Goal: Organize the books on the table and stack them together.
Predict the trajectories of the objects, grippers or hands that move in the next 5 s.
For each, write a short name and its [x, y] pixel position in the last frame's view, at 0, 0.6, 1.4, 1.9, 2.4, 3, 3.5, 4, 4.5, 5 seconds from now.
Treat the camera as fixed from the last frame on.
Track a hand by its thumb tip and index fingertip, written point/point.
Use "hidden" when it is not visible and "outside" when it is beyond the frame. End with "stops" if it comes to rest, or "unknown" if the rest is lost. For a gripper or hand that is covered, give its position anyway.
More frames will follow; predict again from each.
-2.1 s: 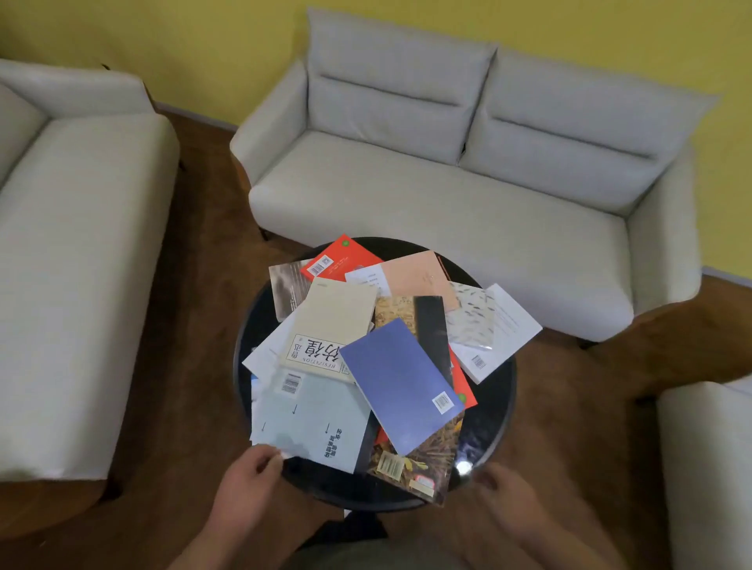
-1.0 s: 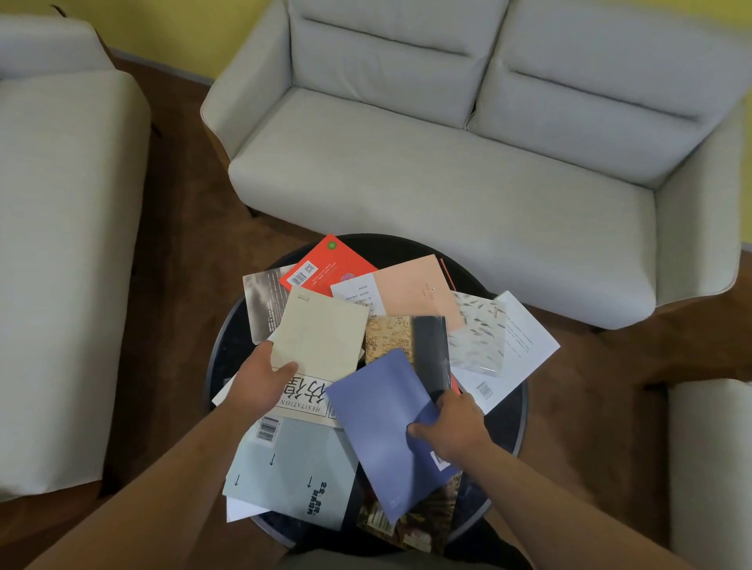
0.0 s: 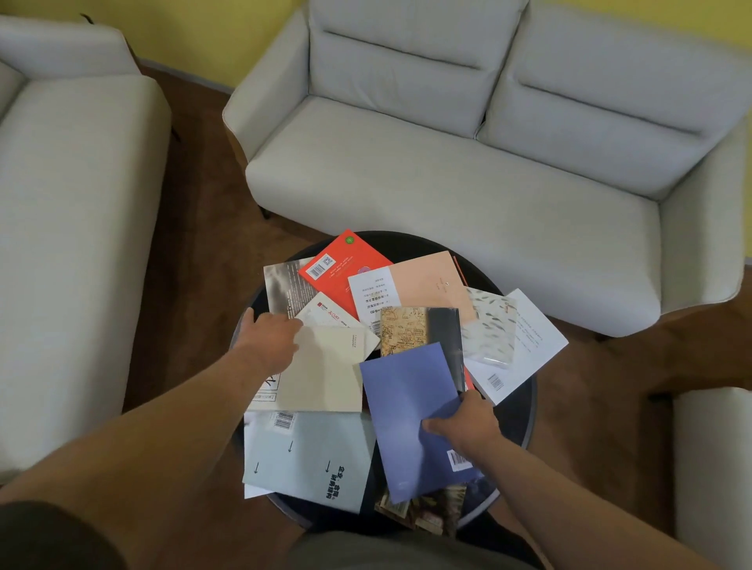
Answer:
purple-blue book: [418, 421] [366, 347] [305, 367] [394, 393] [524, 405] [558, 401] [555, 376] [496, 394] [476, 390] [443, 391]
cream book with black calligraphy: [308, 369] [292, 373] [262, 308] hidden hidden hidden [473, 360] [418, 372] [398, 371] hidden
tan and black book: [421, 334] [421, 334] [421, 334] [421, 334] [413, 382] [421, 384] [413, 357] [389, 383] [375, 375] [358, 428]
left hand: [293, 342]/[296, 325] [269, 395]/[274, 399] [263, 353]/[271, 343] [353, 343]/[371, 350] [438, 350]/[464, 332] [428, 341]/[440, 325] [425, 348]/[415, 348] [402, 355]/[415, 364] [388, 340]/[407, 346] [405, 369]/[398, 351]
right hand: [420, 424]/[450, 405] [387, 329]/[372, 309] [313, 334]/[325, 319] [404, 381]/[404, 359] [527, 402]/[527, 392] [552, 402]/[544, 392] [546, 379]/[504, 368] [499, 394]/[468, 366] [472, 389]/[458, 353] [446, 367]/[449, 346]

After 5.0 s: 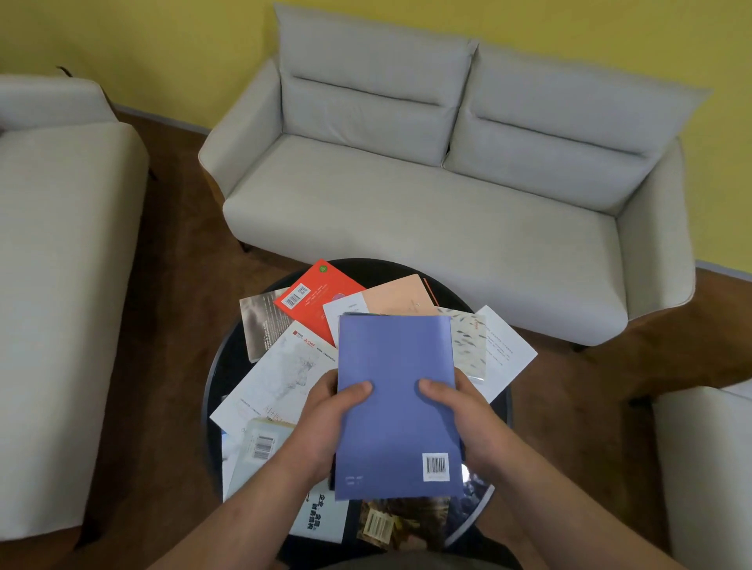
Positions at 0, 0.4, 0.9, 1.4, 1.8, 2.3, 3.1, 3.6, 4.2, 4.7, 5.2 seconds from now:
purple-blue book: [397, 404] [399, 443] [402, 442] [408, 464] [408, 464] [408, 464] hidden hidden hidden hidden hidden
pale blue book with arrows: [291, 484] [296, 481] [287, 476] [349, 417] [429, 411] [420, 432] [408, 427] [415, 469] [415, 469] hidden hidden
white book with a sketched face: [277, 383] [277, 383] [277, 383] [277, 383] [277, 383] [277, 383] [287, 406] [307, 382] [425, 419] [416, 443] [405, 442]
white book with a dark blue band: [290, 477] [290, 477] [290, 477] [290, 477] [290, 477] [290, 477] [290, 477] [290, 477] [290, 477] [290, 477] [272, 451]
left hand: [374, 389]/[370, 372] [273, 428]/[246, 424] [243, 447]/[245, 437] [296, 415]/[302, 394] [423, 488]/[416, 399] [391, 451]/[394, 438] [271, 424]/[248, 410] [302, 419]/[287, 379] [330, 346]/[328, 347] [385, 436]/[382, 401] [283, 446]/[264, 436]
right hand: [414, 384]/[418, 364] [413, 420]/[418, 405] [419, 429]/[426, 412] [403, 416]/[392, 407] [451, 376]/[445, 369] [440, 424]/[442, 404] [425, 434]/[432, 398] [432, 387]/[451, 348] [481, 400]/[471, 406] [446, 449]/[445, 438] [405, 470]/[404, 428]

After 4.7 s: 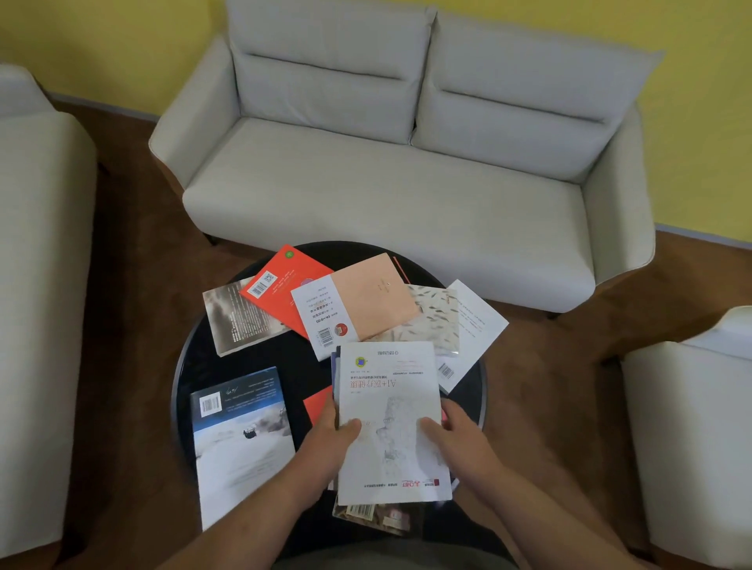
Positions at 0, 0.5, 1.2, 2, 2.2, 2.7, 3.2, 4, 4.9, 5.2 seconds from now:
white book with a dark blue band: [243, 444] [235, 444] [216, 427] [383, 417] [383, 414] [296, 426] [222, 455] [241, 445] stops
red book with two barcodes: [320, 404] [320, 404] [320, 404] [320, 404] [320, 404] [320, 404] [320, 404] [386, 418] [429, 480] [427, 506]
dark book with a golden twig pattern: [378, 517] [378, 517] [378, 517] [378, 517] [378, 517] [378, 517] [378, 517] [390, 488] [445, 552] [473, 519]
left hand: [359, 417]/[355, 383] [257, 438]/[238, 430] [205, 448]/[220, 439] [358, 416]/[356, 406] [360, 410]/[360, 404] [274, 422]/[295, 425] [211, 452]/[225, 463] [360, 406]/[344, 381] [412, 476]/[386, 466] [357, 468]/[356, 459]
right hand: [421, 423]/[421, 413] [382, 448]/[379, 407] [367, 418]/[366, 396] [404, 405]/[405, 390] [407, 396]/[400, 398] [329, 414]/[324, 395] [264, 442]/[260, 428] [419, 494]/[425, 460] [449, 503]/[447, 487] [460, 474]/[447, 455]

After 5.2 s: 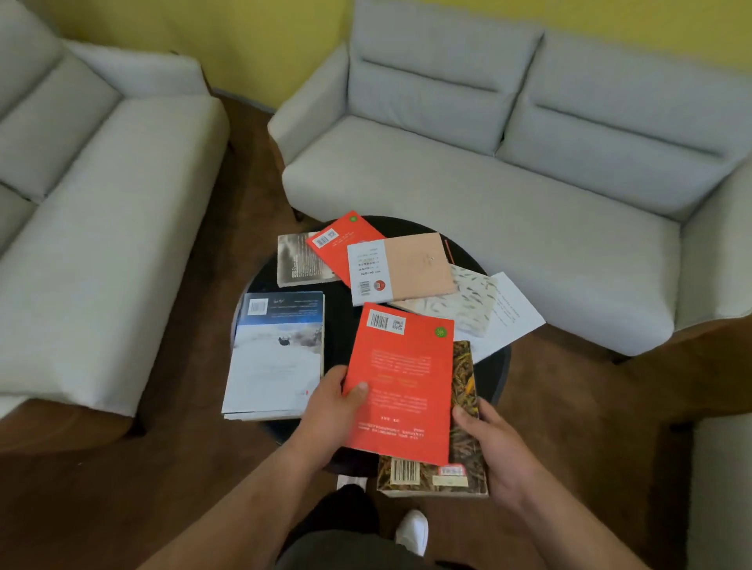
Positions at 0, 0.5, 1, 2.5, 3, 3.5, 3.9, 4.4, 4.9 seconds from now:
red book with two barcodes: [401, 383] [271, 366] [257, 350] [240, 334] [239, 309] [269, 288] [273, 287] [376, 302] [392, 301]
dark book with a golden twig pattern: [447, 437] [381, 375] [360, 345] [285, 340] [277, 346] [276, 349] [280, 351] [370, 371] [384, 368]
left hand: [360, 374]/[362, 369] [241, 337]/[257, 329] [285, 349]/[277, 311] [252, 318]/[246, 311] [244, 326]/[259, 322] [251, 325]/[243, 315] [246, 323]/[266, 336] [351, 342]/[356, 341] [368, 340]/[369, 350]
right hand: [449, 412]/[443, 399] [404, 370]/[400, 354] [386, 341]/[390, 325] [318, 316]/[314, 316] [305, 319]/[311, 312] [297, 322]/[315, 307] [295, 337]/[309, 340] [389, 363]/[395, 368] [403, 361]/[404, 362]

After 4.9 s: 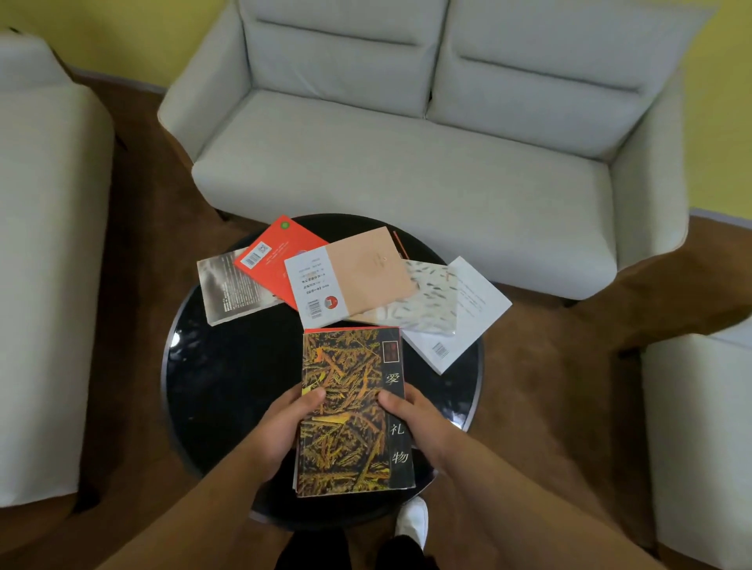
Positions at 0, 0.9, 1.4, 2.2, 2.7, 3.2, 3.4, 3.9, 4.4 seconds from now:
peach book with a white band: [350, 277] [347, 279] [322, 280] [357, 444] [351, 567] [351, 567] [351, 567] [290, 416] [301, 362]
pale book with a fish pattern: [416, 297] [414, 301] [463, 297] [498, 327] [517, 342] [390, 368] [362, 392] [350, 399] [347, 404]
left hand: [328, 386]/[332, 388] [315, 309]/[317, 303] [288, 321]/[285, 298] [374, 480]/[379, 489] [472, 433]/[451, 367] [359, 410]/[373, 388] [332, 418]/[327, 406] [313, 407]/[317, 377] [307, 404]/[307, 385]
right hand: [373, 397]/[374, 392] [422, 311]/[432, 314] [497, 318]/[501, 310] [553, 342]/[543, 330] [571, 354]/[577, 317] [444, 372]/[439, 367] [407, 393]/[412, 392] [389, 407]/[383, 376] [398, 390]/[397, 381]

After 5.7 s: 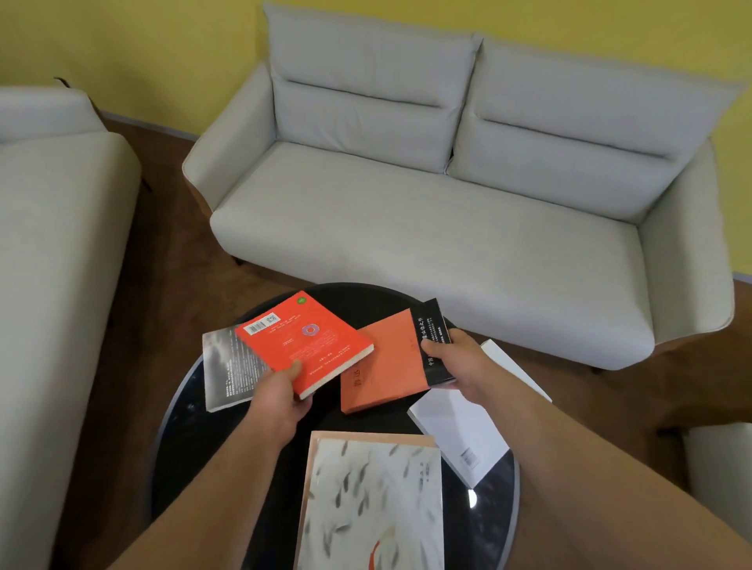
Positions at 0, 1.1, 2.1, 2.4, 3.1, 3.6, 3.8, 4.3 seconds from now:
red book with a round emblem: [304, 342] outside outside [343, 566] outside outside [310, 564] hidden
orange book with a black band: [396, 356] [575, 482] [645, 547] [610, 542] outside outside outside outside
left hand: [301, 362]/[299, 359] outside [339, 521]/[311, 501] [296, 562]/outside outside/[364, 557] outside/[303, 530] outside/[313, 526] [329, 569]/[305, 494]
right hand: [424, 342]/[430, 338] [613, 466]/[623, 470] [705, 525]/[703, 522] [654, 537]/[651, 516] outside outside outside/[421, 538] outside/[423, 488]

